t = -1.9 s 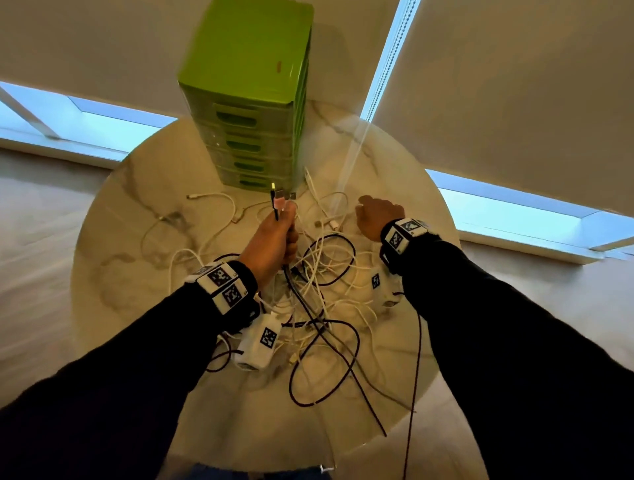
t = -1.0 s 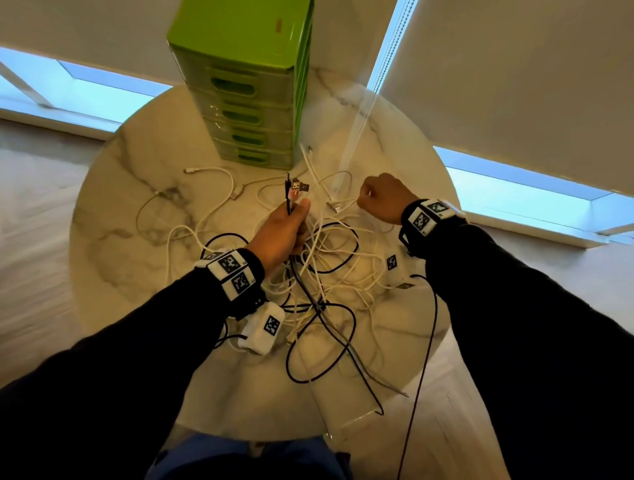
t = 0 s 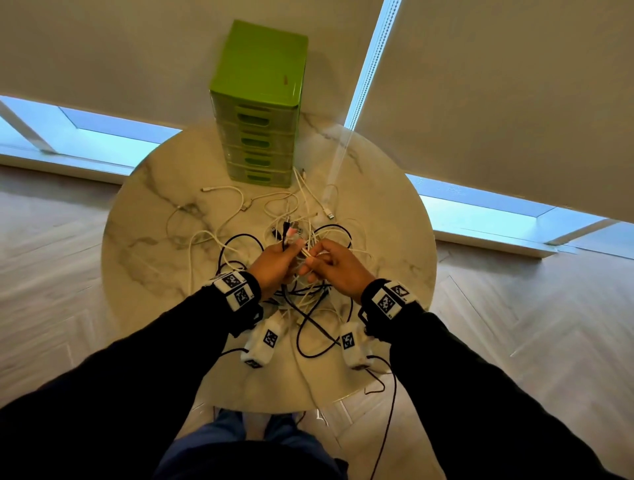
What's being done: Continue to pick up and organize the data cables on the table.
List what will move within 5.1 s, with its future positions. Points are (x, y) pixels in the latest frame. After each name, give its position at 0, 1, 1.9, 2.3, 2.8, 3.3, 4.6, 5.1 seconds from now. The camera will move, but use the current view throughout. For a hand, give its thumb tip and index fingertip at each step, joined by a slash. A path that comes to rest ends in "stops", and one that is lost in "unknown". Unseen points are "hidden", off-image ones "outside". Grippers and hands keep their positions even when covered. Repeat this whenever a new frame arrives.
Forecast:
bundle of black and white data cables: (286, 285) (288, 271) (271, 237) (246, 230) (268, 267) (238, 208) (245, 224) (355, 263)
white data cable: (308, 253) (315, 234) (288, 250) (299, 239) (286, 230) (284, 229) (326, 193) (387, 285)
left hand: (302, 239)/(299, 262) (289, 225)/(284, 234) (265, 175)/(267, 201) (239, 161)/(261, 171) (277, 203)/(295, 227) (203, 129)/(218, 144) (244, 135)/(262, 132) (381, 209)/(390, 225)
right hand: (309, 257)/(310, 261) (346, 201)/(344, 207) (300, 256)/(304, 272) (325, 237)/(328, 257) (294, 217)/(293, 224) (320, 265)/(322, 276) (362, 215)/(359, 229) (415, 293)/(413, 287)

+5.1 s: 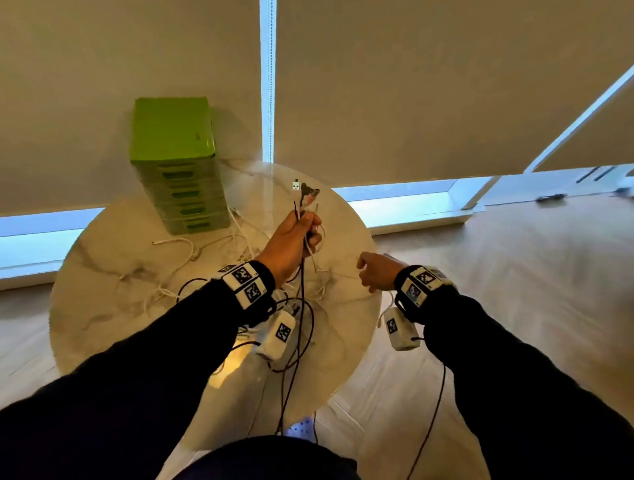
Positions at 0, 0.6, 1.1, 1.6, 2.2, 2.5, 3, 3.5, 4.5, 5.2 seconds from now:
bundle of black and white data cables: (302, 262) (357, 289) (356, 280) (333, 269) (347, 263) (352, 256) (361, 246) (353, 250) (270, 274) (245, 261)
white data cable: (335, 273) (404, 274) (370, 273) (385, 259) hidden hidden hidden hidden hidden hidden
left hand: (308, 214)/(318, 224) (370, 236)/(375, 253) (363, 232)/(371, 249) (328, 222)/(340, 239) (355, 236)/(359, 251) (360, 234)/(339, 202) (359, 229)/(362, 219) (358, 223)/(374, 234) (248, 203)/(249, 224) (227, 213)/(228, 227)
right hand: (362, 275)/(360, 272) (405, 279)/(404, 292) (367, 300)/(362, 276) (393, 260)/(389, 269) (342, 260)/(335, 265) (351, 258)/(348, 273) (365, 248)/(358, 255) (351, 251)/(341, 252) (302, 358)/(300, 335) (244, 225)/(246, 212)

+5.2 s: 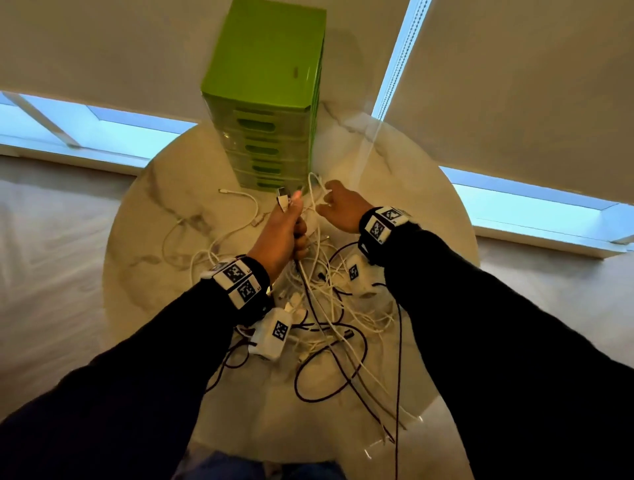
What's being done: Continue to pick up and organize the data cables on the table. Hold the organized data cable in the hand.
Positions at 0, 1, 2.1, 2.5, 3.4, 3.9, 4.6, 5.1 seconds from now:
bundle of black and white data cables: (301, 267) (278, 307) (281, 298) (240, 274) (230, 277) (223, 292) (192, 296) (241, 308)
white data cable: (319, 198) (303, 273) (257, 318) (264, 316) (258, 302) (252, 300) (246, 243) (244, 301)
left hand: (298, 196)/(294, 216) (304, 244)/(306, 264) (259, 221)/(279, 209) (205, 173)/(244, 190) (212, 190)/(228, 207) (214, 208)/(238, 206) (187, 212)/(200, 232) (249, 237)/(258, 247)
right hand: (317, 207)/(325, 187) (328, 218)/(319, 234) (289, 301)/(292, 321) (320, 294)/(331, 322) (304, 291)/(316, 316) (313, 263)/(324, 222) (311, 239)/(324, 267) (271, 275)/(281, 294)

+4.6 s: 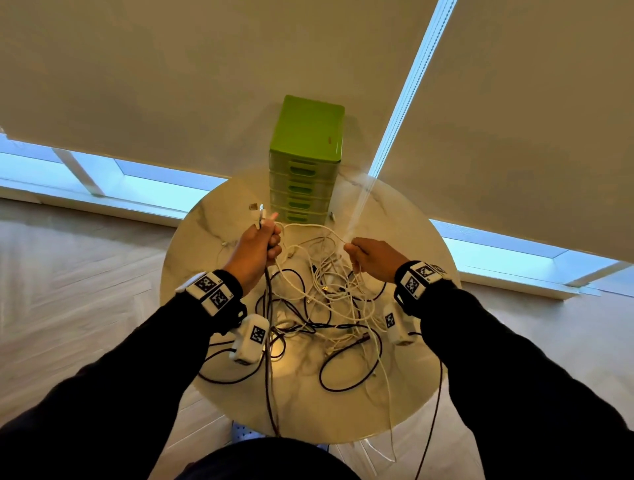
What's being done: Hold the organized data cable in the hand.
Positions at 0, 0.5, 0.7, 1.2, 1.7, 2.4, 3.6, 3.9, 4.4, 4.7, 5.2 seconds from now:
bundle of black and white data cables: (267, 277) (300, 288) (294, 287) (288, 288) (282, 285) (290, 274) (294, 281) (284, 273) (287, 282) (284, 277) (275, 271)
white data cable: (322, 230) (319, 264) (333, 265) (308, 264) (315, 271) (304, 268) (296, 265) (302, 250) (303, 260) (299, 263) (313, 252)
left hand: (270, 218)/(279, 231) (308, 238)/(315, 243) (301, 240)/(312, 244) (300, 236)/(308, 235) (280, 226)/(292, 237) (280, 214)/(301, 225) (285, 215)/(301, 220) (279, 212)/(286, 222) (282, 219)/(300, 225) (277, 216)/(286, 213) (271, 205)/(279, 198)
right hand: (346, 244)/(355, 264) (323, 264)/(329, 278) (351, 258)/(349, 270) (303, 275)/(303, 260) (317, 277)/(301, 260) (306, 262)/(310, 274) (294, 276)/(299, 270) (310, 254)/(313, 262) (287, 269)/(300, 252) (299, 269)/(294, 253) (329, 263)/(325, 271)

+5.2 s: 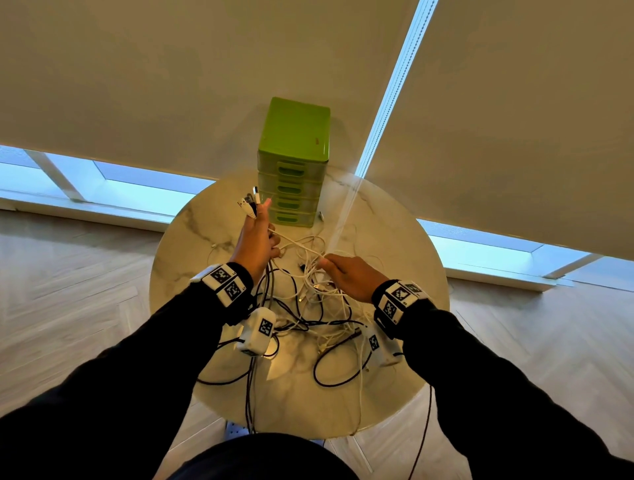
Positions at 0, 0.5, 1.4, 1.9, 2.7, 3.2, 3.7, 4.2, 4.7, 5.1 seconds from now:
bundle of black and white data cables: (268, 269) (264, 258) (270, 263) (281, 265) (283, 248) (293, 274) (268, 252) (250, 257) (274, 263) (251, 262)
white data cable: (305, 249) (303, 273) (310, 260) (316, 255) (311, 259) (317, 251) (305, 240) (307, 205) (315, 215) (288, 225)
left hand: (263, 204)/(269, 197) (249, 195)/(257, 190) (276, 196)/(283, 192) (279, 195)/(287, 201) (262, 180)/(281, 177) (310, 212)/(324, 232) (269, 205)/(266, 188) (260, 196)/(256, 184) (303, 201)/(305, 191) (271, 195)/(271, 182)
right hand: (321, 259)/(317, 268) (325, 310)/(332, 317) (328, 263)/(330, 274) (333, 243)/(351, 255) (333, 273)/(346, 297) (317, 227)/(311, 243) (326, 268)/(330, 279) (323, 227)/(332, 253) (304, 228)/(311, 248) (323, 253)/(313, 248)

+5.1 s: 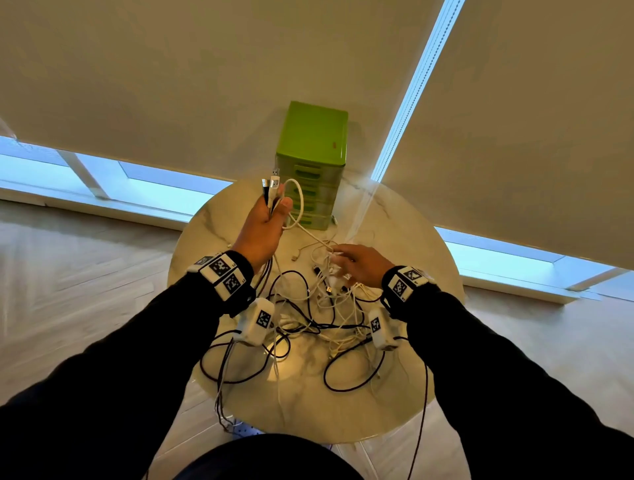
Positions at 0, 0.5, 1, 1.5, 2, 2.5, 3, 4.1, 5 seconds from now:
bundle of black and white data cables: (266, 263) (261, 254) (284, 261) (378, 282) (424, 333) (436, 338) (451, 332) (449, 323) (450, 313)
white data cable: (303, 228) (283, 203) (317, 220) (442, 221) (476, 333) (523, 351) (456, 354) hidden hidden
left hand: (287, 198)/(288, 185) (269, 187)/(271, 173) (305, 194)/(307, 187) (419, 221)/(425, 206) (478, 285)/(476, 280) (476, 281)/(480, 291) (473, 270)/(466, 293) (465, 272)/(468, 271) (463, 277)/(464, 282)
right hand: (337, 257)/(327, 251) (348, 282)/(347, 253) (321, 243)/(320, 251) (460, 247)/(452, 243) (466, 381)/(464, 342) (524, 348)/(514, 375) (445, 339)/(436, 341) (443, 355)/(466, 377) (437, 319)/(434, 323)

